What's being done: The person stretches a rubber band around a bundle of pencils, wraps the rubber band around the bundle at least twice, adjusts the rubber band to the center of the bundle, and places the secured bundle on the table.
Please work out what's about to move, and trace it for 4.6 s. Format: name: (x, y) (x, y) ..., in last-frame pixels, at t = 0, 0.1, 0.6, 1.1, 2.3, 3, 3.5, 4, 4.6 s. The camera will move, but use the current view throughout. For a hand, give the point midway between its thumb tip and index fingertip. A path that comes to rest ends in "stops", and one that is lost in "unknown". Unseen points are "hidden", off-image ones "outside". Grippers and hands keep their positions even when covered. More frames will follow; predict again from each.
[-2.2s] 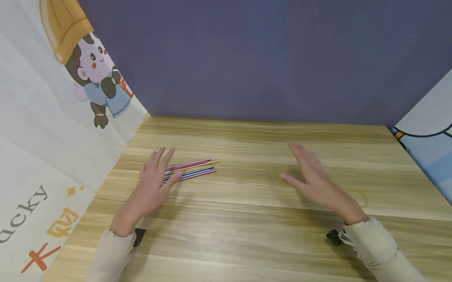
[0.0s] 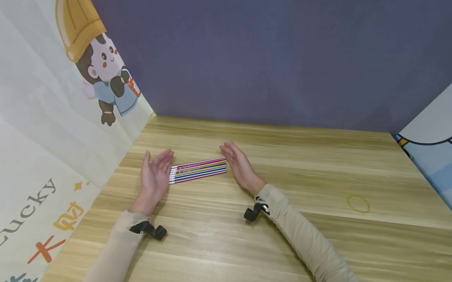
left hand: (158, 151) (158, 151) (155, 152) (154, 155) (176, 169) (184, 174) (186, 173) (186, 177) (193, 181)
right hand: (229, 142) (228, 143) (226, 146) (221, 148) (214, 166) (211, 175) (207, 172) (209, 173) (216, 175)

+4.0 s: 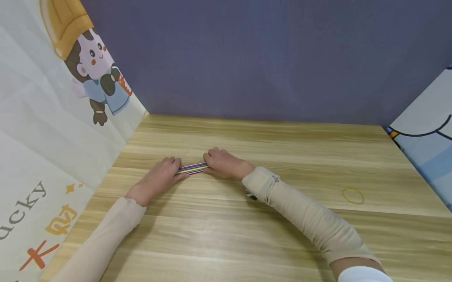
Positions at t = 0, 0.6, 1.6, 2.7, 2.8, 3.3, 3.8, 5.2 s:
bundle of colorful pencils: (192, 168) (200, 173) (258, 180) (263, 195) (266, 196) (261, 196) (268, 213) (250, 191)
left hand: (184, 173) (192, 178) (247, 187) (275, 203) (276, 205) (277, 205) (292, 223) (268, 185)
right hand: (207, 169) (215, 170) (277, 185) (287, 152) (280, 156) (274, 189) (292, 195) (365, 193)

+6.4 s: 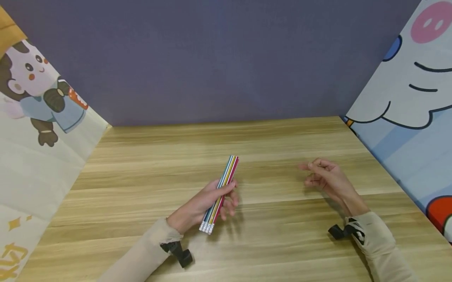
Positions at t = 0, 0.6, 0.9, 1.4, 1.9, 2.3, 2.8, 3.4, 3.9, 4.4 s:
bundle of colorful pencils: (220, 193) (222, 197) (223, 198) (222, 198) (225, 201) (226, 203) (221, 195) (219, 192) (221, 192) (226, 206)
yellow rubber band: (310, 172) (301, 174) (295, 179) (275, 174) (244, 167) (243, 175) (240, 171) (239, 162) (240, 162) (247, 189)
left hand: (238, 186) (241, 190) (241, 190) (241, 192) (245, 198) (245, 204) (242, 191) (238, 187) (240, 190) (244, 212)
right hand: (314, 169) (299, 173) (292, 180) (272, 179) (241, 172) (241, 182) (242, 175) (249, 161) (247, 166) (248, 198)

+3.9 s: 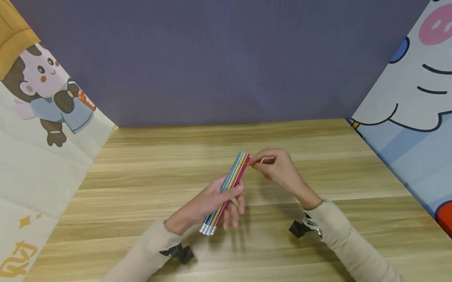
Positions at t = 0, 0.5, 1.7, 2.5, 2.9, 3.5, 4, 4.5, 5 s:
bundle of colorful pencils: (226, 193) (231, 207) (217, 193) (217, 188) (216, 185) (225, 197) (230, 206) (229, 209) (216, 197)
yellow rubber band: (245, 164) (252, 190) (239, 175) (238, 164) (237, 164) (250, 187) (253, 196) (249, 193) (244, 190)
left hand: (246, 192) (250, 213) (236, 196) (238, 188) (236, 186) (245, 201) (243, 214) (236, 211) (219, 197)
right hand: (253, 167) (253, 199) (249, 189) (247, 175) (247, 171) (246, 205) (250, 208) (257, 202) (241, 191)

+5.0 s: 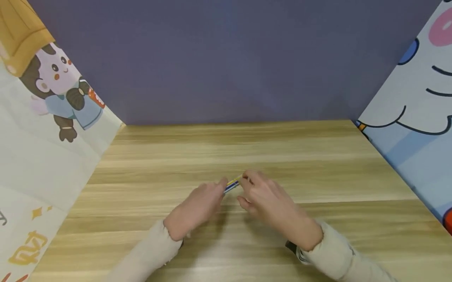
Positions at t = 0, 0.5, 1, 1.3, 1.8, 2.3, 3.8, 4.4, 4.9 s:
bundle of colorful pencils: (219, 194) (221, 195) (230, 162) (237, 169) (232, 169) (241, 203) (239, 212) (239, 213) (240, 216)
yellow rubber band: (247, 188) (242, 185) (255, 159) (255, 162) (253, 167) (255, 201) (252, 211) (251, 214) (251, 216)
left hand: (222, 195) (236, 201) (212, 145) (213, 147) (202, 144) (215, 183) (218, 194) stops
right hand: (244, 189) (243, 181) (258, 157) (252, 166) (263, 166) (255, 200) (255, 213) (248, 218) (249, 221)

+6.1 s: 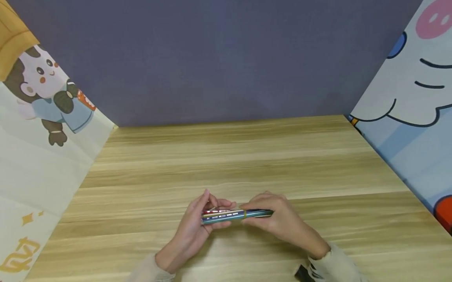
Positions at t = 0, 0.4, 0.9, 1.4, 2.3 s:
bundle of colorful pencils: (237, 215) (234, 211) (237, 215) (237, 216) (236, 193)
yellow rubber band: (245, 214) (243, 210) (245, 215) (244, 217) (245, 192)
right hand: (244, 218) (245, 213) (242, 217) (241, 217) (255, 196)

